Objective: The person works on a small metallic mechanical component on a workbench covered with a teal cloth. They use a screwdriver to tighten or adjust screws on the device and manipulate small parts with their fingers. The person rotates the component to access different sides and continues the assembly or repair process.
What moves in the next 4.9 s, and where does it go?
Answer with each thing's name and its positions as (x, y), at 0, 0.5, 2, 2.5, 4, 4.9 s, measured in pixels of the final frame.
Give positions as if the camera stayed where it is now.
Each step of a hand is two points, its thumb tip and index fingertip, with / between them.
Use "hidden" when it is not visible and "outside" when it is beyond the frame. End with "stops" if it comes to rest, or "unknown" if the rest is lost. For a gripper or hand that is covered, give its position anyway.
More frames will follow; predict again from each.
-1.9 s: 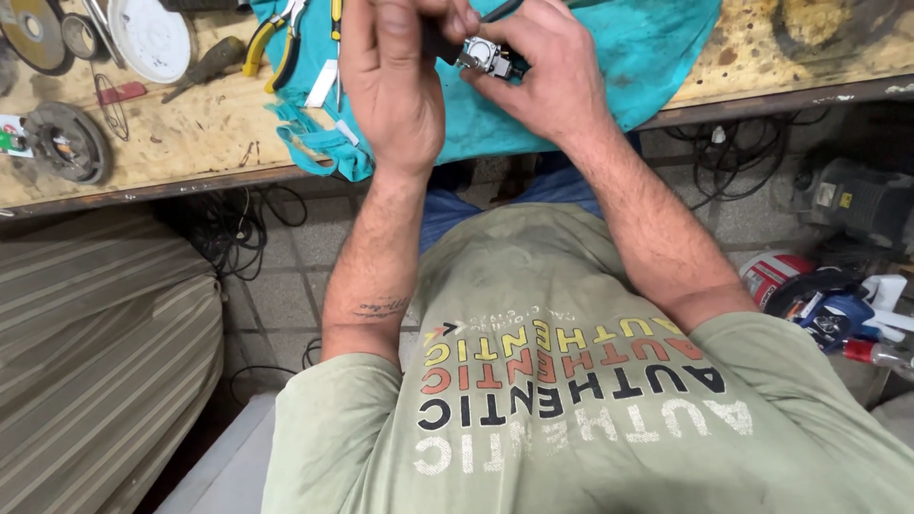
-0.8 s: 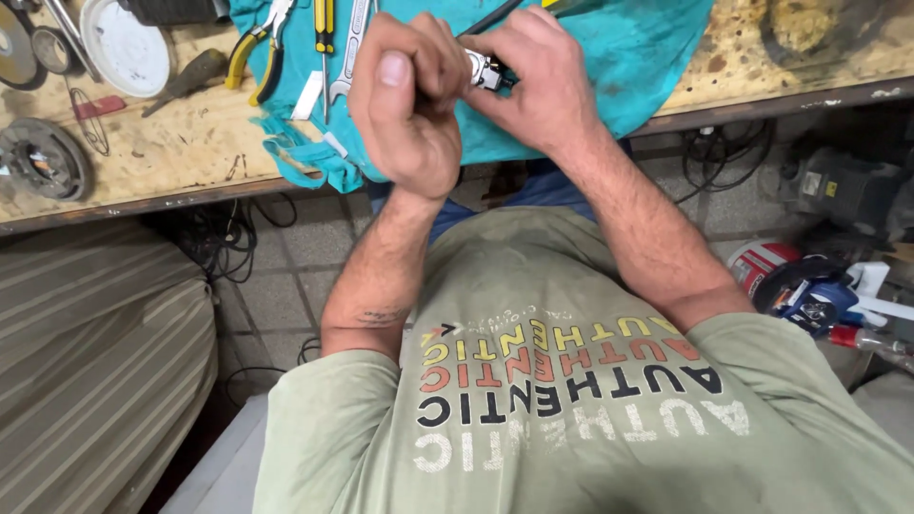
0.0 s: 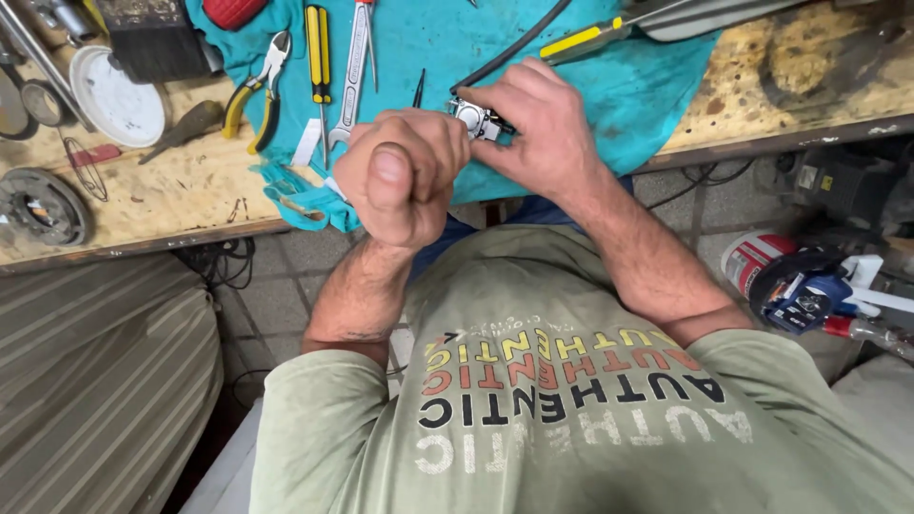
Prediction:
small metal carburetor: (476, 120) (479, 120) (487, 108) (487, 104) (480, 103) (487, 99)
left hand: (399, 153)/(419, 191) (408, 167)/(412, 196) (358, 95)/(354, 52) (357, 64)/(340, 39) (468, 132)/(452, 90) (477, 136)/(450, 91)
right hand: (466, 138)/(462, 94) (467, 135)/(464, 93) (476, 131)/(474, 87) (473, 130)/(474, 81) (495, 125)/(497, 79) (502, 124)/(518, 82)

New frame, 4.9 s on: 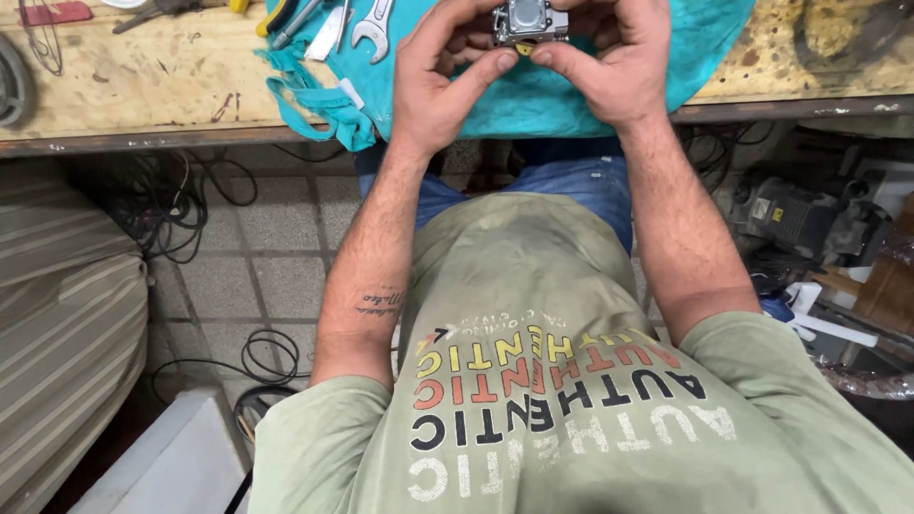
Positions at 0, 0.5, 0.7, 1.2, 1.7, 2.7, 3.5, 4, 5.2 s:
small metal carburetor: (528, 21) (528, 21) (528, 24) (530, 27) (531, 33) (534, 46) (536, 55) (537, 53) (514, 54)
left hand: (511, 64)/(493, 1) (511, 63)/(494, 4) (511, 62)/(496, 6) (512, 61)/(497, 8) (512, 62)/(499, 6) (505, 53)/(513, 10) (508, 57)/(523, 7) (508, 60)/(519, 9) (322, 47)/(303, 18)
right hand: (537, 58)/(565, 6) (536, 56)/(564, 10) (534, 53)/(564, 12) (537, 56)/(570, 8) (529, 81)/(565, 12) (519, 79)/(544, 19) (522, 88)/(546, 25) (523, 87)/(544, 19) (514, 78)/(505, 24)

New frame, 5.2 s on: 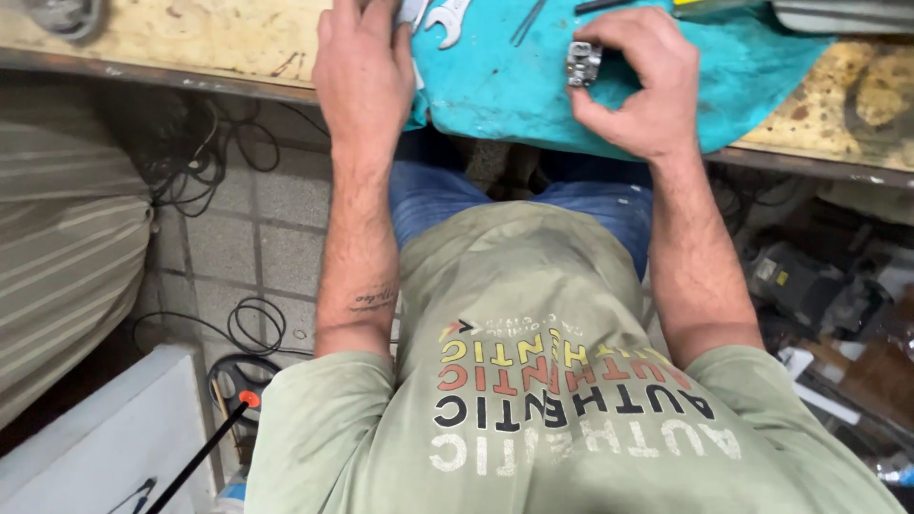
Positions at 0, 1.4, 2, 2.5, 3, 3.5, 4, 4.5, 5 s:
small metal carburetor: (583, 64) (573, 72) (569, 78) (567, 82) (564, 85) (566, 84) (566, 85) stops
left hand: (398, 28)/outside (531, 80)/(530, 56) (527, 70)/(526, 49) (534, 78)/(543, 55) (530, 79)/(538, 61) (528, 81)/(532, 64) (531, 83)/(535, 68) stops
right hand: (576, 87)/(581, 35) (569, 104)/(565, 44) (564, 106)/(558, 50) (563, 102)/(555, 54) (562, 103)/(555, 55) (563, 102)/(557, 54) (563, 103)/(558, 56) (555, 102)/(556, 56) (555, 101)/(559, 58)

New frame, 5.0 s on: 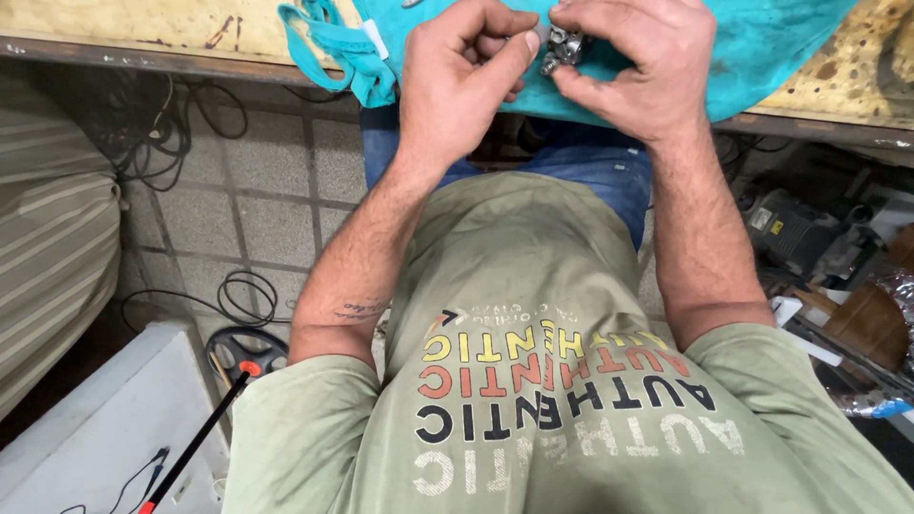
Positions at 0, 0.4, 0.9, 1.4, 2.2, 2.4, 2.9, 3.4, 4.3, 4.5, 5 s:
flat metal strip: (531, 37) (537, 34) (537, 32) (523, 20) hidden hidden hidden hidden (525, 30) stops
left hand: (528, 45)/(530, 32) (527, 41)/(529, 32) (524, 42)/(529, 25) (510, 31)/(512, 11) (526, 48)/(539, 24) (522, 47)/(535, 17) (514, 34)/(522, 12) (523, 47)/(547, 12) (523, 38)/(527, 25) stops

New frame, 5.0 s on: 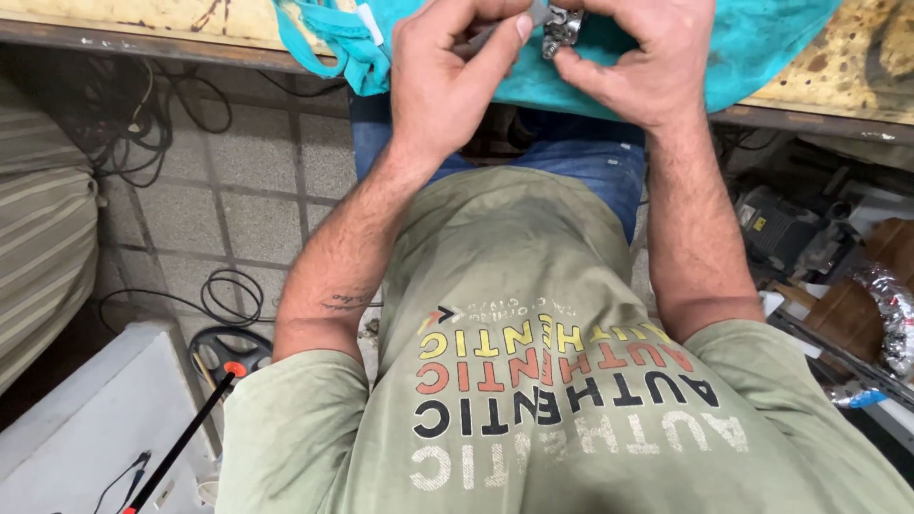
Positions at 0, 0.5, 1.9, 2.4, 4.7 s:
left hand: (516, 28)/(518, 12) (520, 34)/(523, 11) (522, 31)/(524, 21) (508, 21)/(503, 1) (522, 40)/(538, 16)
right hand: (557, 41)/(569, 1) (556, 42)/(567, 2) (554, 46)/(570, 5) (564, 43)/outside unknown

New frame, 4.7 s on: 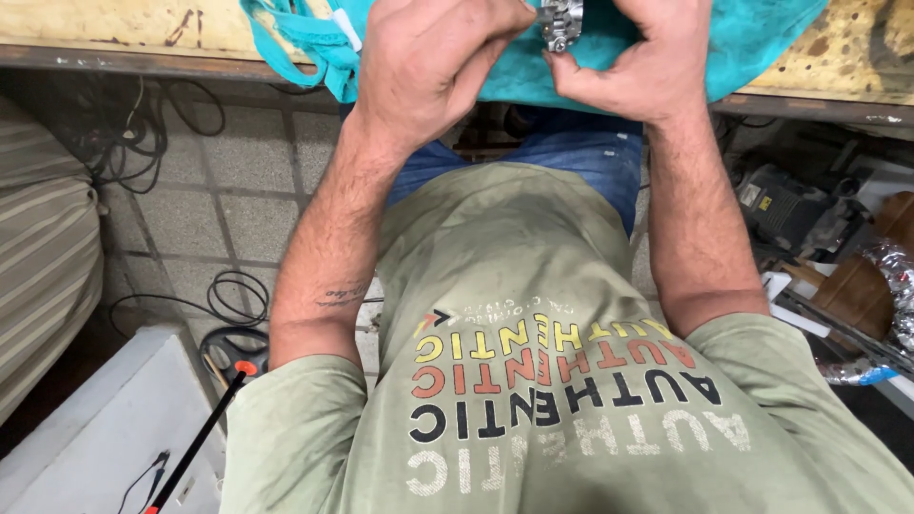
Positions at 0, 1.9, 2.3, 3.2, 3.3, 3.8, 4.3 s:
left hand: (508, 38)/(523, 13) (508, 22)/(505, 10) (506, 29)/(501, 24) (505, 24)/(498, 21) (504, 23)/(501, 15) (510, 26)/(505, 19) (505, 28)/(509, 29)

